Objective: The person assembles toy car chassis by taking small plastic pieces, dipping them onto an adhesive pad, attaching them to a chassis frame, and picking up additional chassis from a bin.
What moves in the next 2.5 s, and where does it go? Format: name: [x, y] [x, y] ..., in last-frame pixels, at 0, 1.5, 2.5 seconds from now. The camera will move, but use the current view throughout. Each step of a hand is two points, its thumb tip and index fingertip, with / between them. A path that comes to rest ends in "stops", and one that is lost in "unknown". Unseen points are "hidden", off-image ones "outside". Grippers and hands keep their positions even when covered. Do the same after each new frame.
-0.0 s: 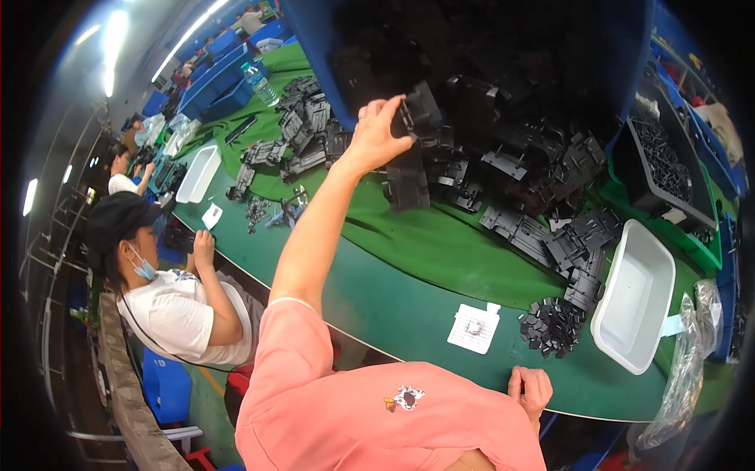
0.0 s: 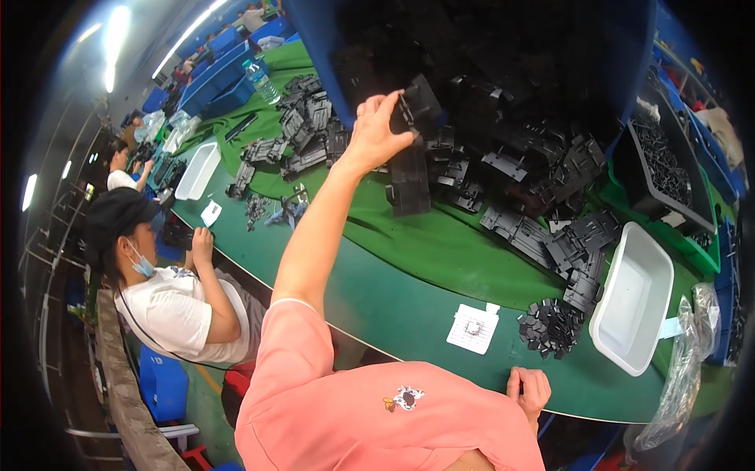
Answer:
black plastic toy car chassis: [418, 110] [328, 130] [291, 130]
left hand: [408, 137]/[399, 94] [330, 144]/[329, 137] [269, 117]/[258, 110]

